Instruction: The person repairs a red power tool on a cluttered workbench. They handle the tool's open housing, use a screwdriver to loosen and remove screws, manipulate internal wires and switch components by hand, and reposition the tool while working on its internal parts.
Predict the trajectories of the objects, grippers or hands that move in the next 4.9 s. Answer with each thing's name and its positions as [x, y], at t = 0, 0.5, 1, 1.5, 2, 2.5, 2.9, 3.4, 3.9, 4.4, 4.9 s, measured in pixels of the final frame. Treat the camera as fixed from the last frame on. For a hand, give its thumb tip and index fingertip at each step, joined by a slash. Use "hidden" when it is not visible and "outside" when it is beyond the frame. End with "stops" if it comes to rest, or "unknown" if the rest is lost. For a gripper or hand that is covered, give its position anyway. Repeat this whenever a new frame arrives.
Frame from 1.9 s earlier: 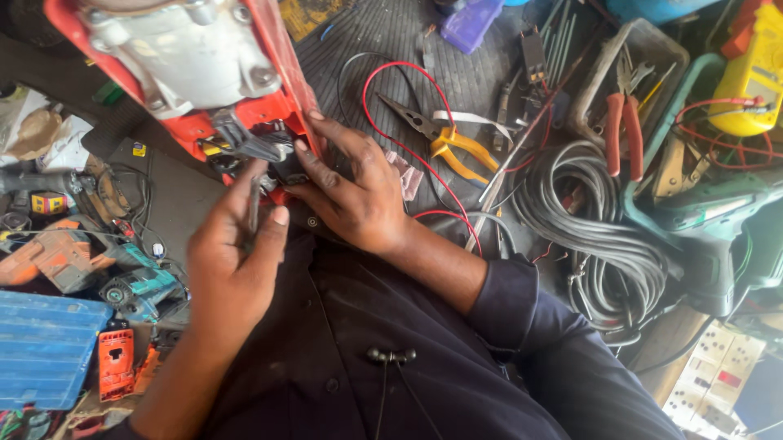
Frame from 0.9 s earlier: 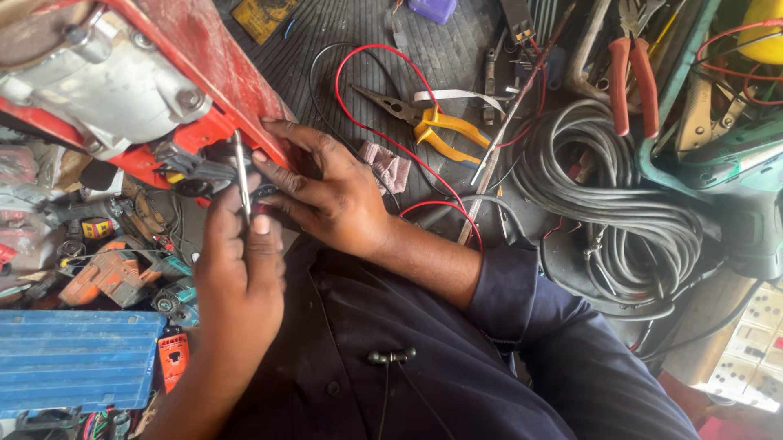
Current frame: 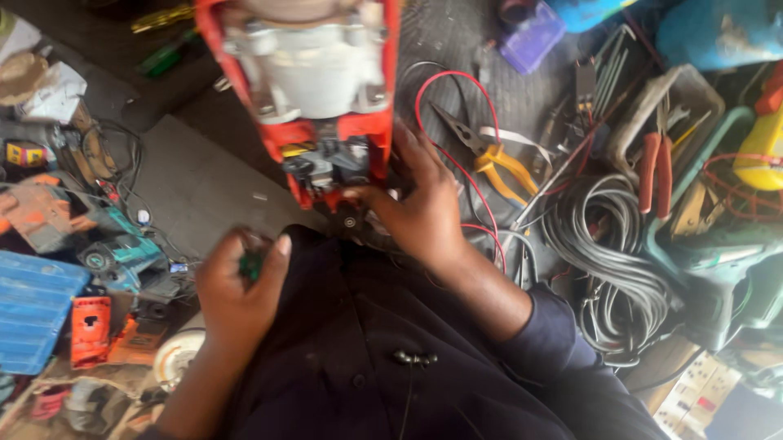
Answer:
red power tool: [312, 92] [370, 68] [379, 67] [363, 86] [295, 99] stops
green-handled screwdriver: [251, 263] [273, 200] [274, 199] [269, 181] [227, 244] [259, 248] [262, 225] [268, 230] [261, 231] [220, 252] [255, 248]
left hand: [286, 237]/[269, 248] [326, 194]/[279, 128] [322, 198]/[285, 129] [326, 192]/[260, 91] [266, 217]/[257, 210] [297, 226]/[269, 235] [295, 202]/[279, 187] [301, 203]/[283, 187] [294, 205]/[281, 194] [264, 209]/[251, 206] [289, 210]/[276, 202]
right hand: [350, 191]/[384, 120] [402, 185]/[407, 165] [386, 194]/[415, 180] [374, 184]/[407, 165] [365, 217]/[387, 191] [340, 243]/[358, 227] [331, 234]/[336, 219] [343, 226]/[336, 195] [323, 263]/[319, 205] [311, 307]/[301, 252] [341, 267]/[337, 206]

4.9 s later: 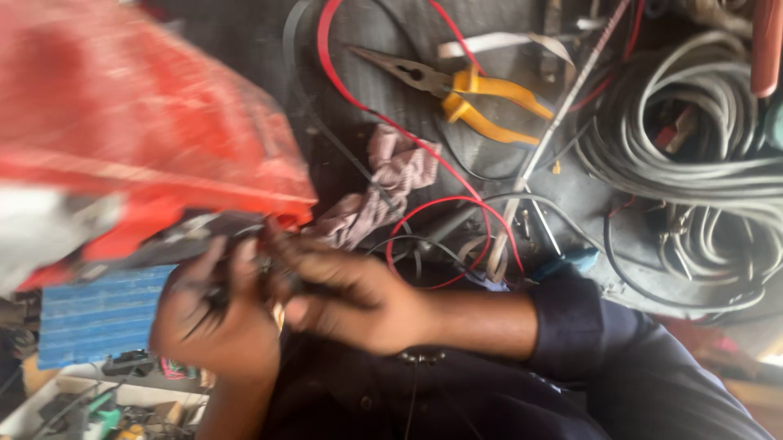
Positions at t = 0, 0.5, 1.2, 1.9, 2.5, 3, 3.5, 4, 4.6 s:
red power tool: [135, 147] [80, 149] [119, 177] [73, 167] [54, 148] [48, 159] [63, 157] [76, 140] [53, 152]
green-handled screwdriver: [214, 303] [274, 233] [262, 224] [218, 242] [194, 283] [259, 280] [247, 308] [227, 192] [237, 216]
left hand: [238, 244]/[221, 241] [267, 219]/[236, 217] [256, 215]/[230, 209] [238, 245]/[213, 234] [176, 302]/[200, 232] [202, 289]/[225, 278] [270, 290]/[226, 318] [254, 217]/[78, 172] [229, 237]/[126, 154]
right hand: [292, 316]/[269, 239] [254, 224]/[207, 193] [295, 221]/[206, 182] [294, 206]/[198, 178] [264, 222]/[209, 115] [284, 197]/[224, 133] [278, 205]/[246, 108] [298, 185]/[276, 83] [274, 183]/[279, 63]

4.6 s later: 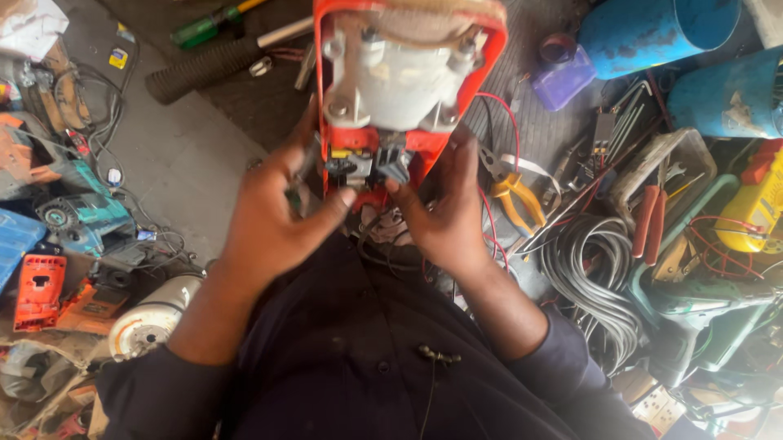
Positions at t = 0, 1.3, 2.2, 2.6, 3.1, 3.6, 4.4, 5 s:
red power tool: [398, 92] [392, 111] stops
green-handled screwdriver: [300, 189] [326, 207] [463, 138] stops
grey power cord with rubber sleeve: hidden hidden [488, 256] [476, 259] [425, 281] [378, 284] [377, 261] [367, 233]
left hand: [350, 196]/[317, 103] [365, 216]/[362, 214] [387, 300]/[389, 290] [450, 276]/[461, 246] [399, 293]/[397, 277] [345, 274]/[363, 256] [371, 217]/[356, 214] [372, 229]/[353, 213]
right hand: [391, 180]/[449, 118] [391, 212]/[413, 204] [502, 279]/[509, 279] [495, 265]/[509, 280] [458, 294]/[457, 268] [441, 293]/[445, 278] [392, 291]/[397, 277] [372, 265]/[384, 258]

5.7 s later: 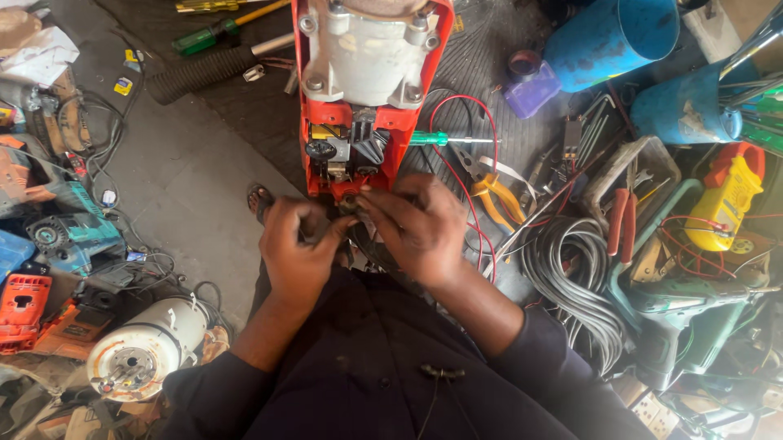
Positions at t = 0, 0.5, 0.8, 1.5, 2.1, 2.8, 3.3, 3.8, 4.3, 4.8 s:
left hand: [350, 218]/[321, 215] [353, 212]/[342, 199] [353, 215]/[349, 190] [361, 223]/[325, 204] [355, 221]/[324, 207] [350, 208]/[346, 190] [248, 68]/[228, 40] unknown
right hand: [363, 202]/[370, 189] [361, 198]/[370, 195] [374, 201]/[425, 164] [363, 206]/[357, 196] [367, 204]/[370, 195] [362, 227]/[374, 190] [344, 231]/[368, 180] [350, 257]/[371, 195] [440, 298]/[437, 275] [548, 280]/[553, 278]

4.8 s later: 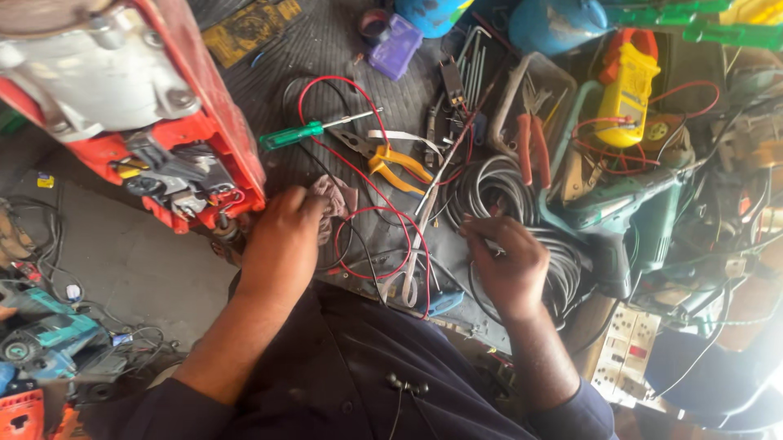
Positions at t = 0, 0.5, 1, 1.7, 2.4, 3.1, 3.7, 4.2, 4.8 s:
pink striped rag: [330, 199] [339, 234] hidden hidden [328, 194] stops
grey power cord with rubber sleeve: [226, 235] [226, 235] [226, 235] [226, 235] [226, 235] [226, 235] [226, 235] [219, 260] [223, 257]
small metal screw: hidden hidden hidden hidden hidden hidden [194, 284] [230, 235] [230, 236]
left hand: [309, 220]/[320, 202] [319, 269]/[311, 249] [381, 324]/[395, 293] [348, 316]/[360, 280] [62, 157]/[51, 144] [87, 147]/[73, 133] [167, 286]/[156, 276] [210, 278]/[200, 268] [219, 277]/[209, 267]
right hand: [467, 228]/[470, 225] [447, 285]/[452, 268] [382, 294]/[390, 273] [350, 284]/[354, 263] [262, 186]/[270, 165] [227, 286]/[226, 263] [219, 297]/[221, 281] [238, 250]/[241, 239] [239, 249]/[243, 234]

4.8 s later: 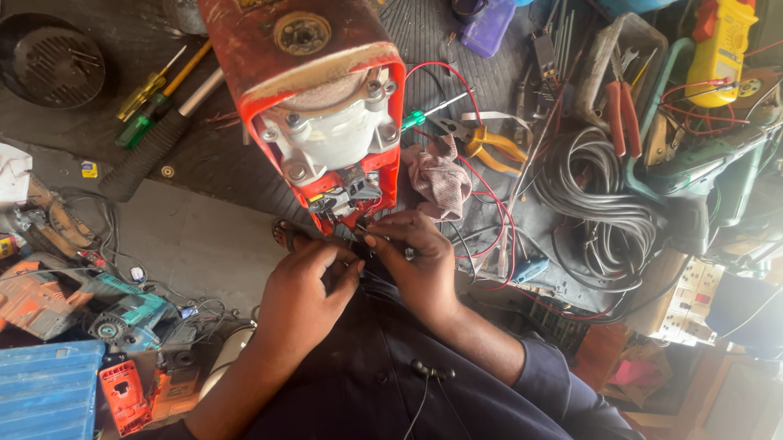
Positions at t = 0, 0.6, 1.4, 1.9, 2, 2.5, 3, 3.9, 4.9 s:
green-handled screwdriver: [421, 116] [421, 116] [421, 116] [421, 116] [421, 116] [421, 116] [421, 116] [397, 130] [433, 291]
grey power cord with rubber sleeve: [357, 248] [359, 248] [360, 245] [360, 242] [360, 243] [365, 247] [369, 232] [375, 242] [371, 227]
left hand: [359, 267]/[349, 259] [369, 256]/[350, 247] [377, 239]/[370, 228] [375, 239]/[370, 230] [376, 239]/[372, 228] [364, 253]/[355, 239] [372, 242]/[366, 222] [373, 221]/[369, 207] [382, 222]/[358, 233]
right hand: [370, 240]/[373, 226] [372, 238]/[375, 224] [373, 239]/[374, 228] [373, 237]/[378, 224] [373, 236]/[377, 223] [374, 233]/[378, 221] [380, 231]/[377, 219] [395, 157]/[375, 119] [466, 314]/[453, 292]

